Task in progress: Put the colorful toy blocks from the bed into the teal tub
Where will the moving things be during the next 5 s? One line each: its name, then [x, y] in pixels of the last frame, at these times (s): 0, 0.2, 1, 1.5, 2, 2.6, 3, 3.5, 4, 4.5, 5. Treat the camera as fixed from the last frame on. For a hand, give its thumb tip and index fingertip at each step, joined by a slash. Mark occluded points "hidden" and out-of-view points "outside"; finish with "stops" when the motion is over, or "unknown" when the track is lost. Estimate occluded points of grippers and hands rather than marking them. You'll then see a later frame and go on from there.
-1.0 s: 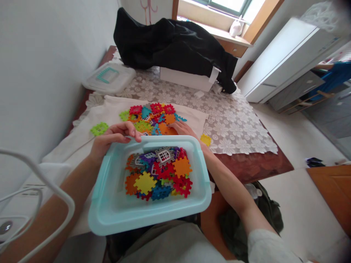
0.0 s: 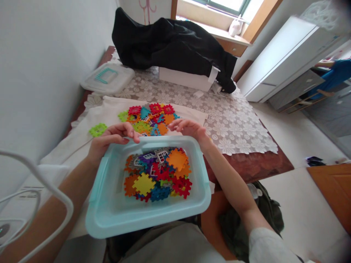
orange square block: [177, 159] [161, 195] [161, 195] [161, 195] [161, 195] [161, 195] [161, 195] hidden hidden hidden hidden
orange gear block: hidden [162, 129] [167, 132] [169, 132] [177, 129] [177, 128] [185, 118] [149, 199] stops
right hand: [198, 129]/[174, 130] [171, 130]/[166, 118] [168, 137]/[164, 129] [172, 134]/[168, 128] [174, 134]/[174, 125] [174, 134]/[175, 125] [186, 127]/[178, 119] [155, 115]/[153, 100] [149, 124]/[147, 117] [142, 127]/[137, 117] [154, 124]/[151, 119]

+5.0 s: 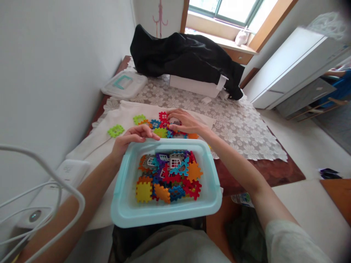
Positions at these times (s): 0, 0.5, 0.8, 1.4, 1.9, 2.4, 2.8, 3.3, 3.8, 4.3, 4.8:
teal plastic tub: [167, 181] [168, 186] [168, 186] [168, 186] [168, 186] [168, 186] [168, 186] [168, 186] [168, 186] [168, 186] [168, 193]
lime green square block: [116, 131] [132, 123] [142, 119] [150, 121] [153, 121] [157, 121] [160, 121] stops
left hand: [145, 142]/[149, 137] [144, 129]/[136, 121] [150, 130]/[142, 122] [153, 129]/[145, 120] [148, 148]/[146, 128] [155, 150]/[155, 128] [154, 149]/[154, 126] [143, 150]/[148, 134] [154, 147]/[159, 133] [160, 138]/[162, 126] [141, 156]/[157, 148]
right hand: [166, 126]/[163, 121] [165, 123]/[166, 125] [185, 124]/[183, 118] [191, 128]/[187, 122] [185, 129]/[185, 121] [183, 131]/[184, 121] [180, 135]/[182, 122] [178, 136]/[180, 122] [178, 141]/[173, 129] [176, 145]/[169, 132] [175, 148]/[167, 136]

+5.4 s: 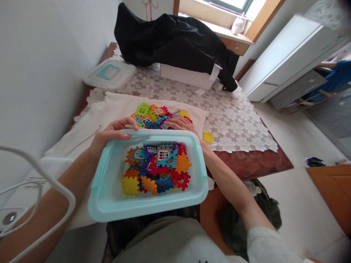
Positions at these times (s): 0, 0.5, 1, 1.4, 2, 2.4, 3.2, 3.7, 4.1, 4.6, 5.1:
teal plastic tub: [149, 174] [154, 167] stops
teal gear and red block bunch: hidden [175, 125] [179, 125] [182, 125] [189, 122] [182, 139] [178, 151] stops
gray and orange block bunch: hidden hidden hidden hidden [177, 122] hidden hidden hidden hidden [149, 150] [149, 150]
left hand: [132, 136]/[134, 129] [133, 135]/[142, 127] stops

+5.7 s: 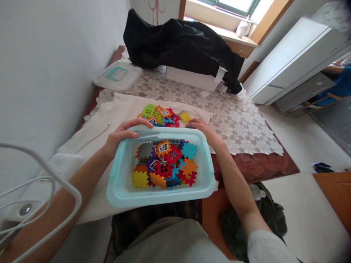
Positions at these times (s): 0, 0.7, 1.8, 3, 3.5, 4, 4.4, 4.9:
yellow square block: [213, 137] [213, 137] [213, 137] [213, 137] [213, 137] [210, 137] [185, 116] [184, 125]
yellow gear block: [185, 117] [185, 117] [185, 117] [185, 117] [185, 117] [185, 117] [184, 116] [185, 129]
right hand: [189, 134]/[185, 132] [192, 131]/[187, 129] [192, 138]/[186, 136] [184, 124]/[181, 119] [185, 128]/[184, 118] [210, 142]/[211, 139] [184, 121]/[186, 119] [194, 120]/[185, 113]

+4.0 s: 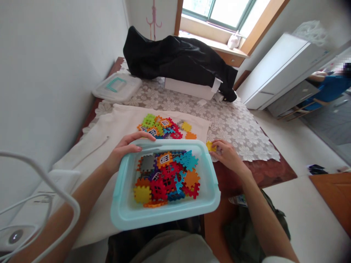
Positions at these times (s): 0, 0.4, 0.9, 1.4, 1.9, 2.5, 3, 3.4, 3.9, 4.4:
yellow square block: [211, 147] [186, 127] [188, 140] [181, 158] stops
yellow gear block: [186, 126] [185, 126] [188, 141] [178, 171] stops
red window block: hidden hidden hidden [178, 135] [178, 135] [178, 135] [181, 131] [184, 129] [195, 126] [178, 168]
right hand: [210, 151]/[211, 148] [184, 131]/[186, 129] [196, 132]/[186, 125] [180, 132]/[179, 130] [182, 131]/[183, 125] [182, 132]/[182, 130] [180, 134]/[177, 127] [179, 133]/[178, 126] [202, 131]/[185, 119] [177, 137]/[173, 124]

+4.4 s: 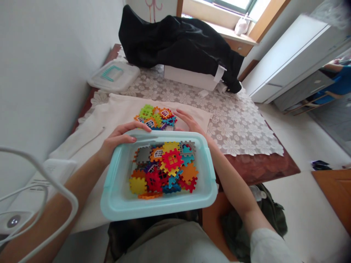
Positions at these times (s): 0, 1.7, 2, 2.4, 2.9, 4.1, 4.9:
purple window block: hidden hidden [174, 127] [172, 128] [182, 124] [192, 180] [192, 180]

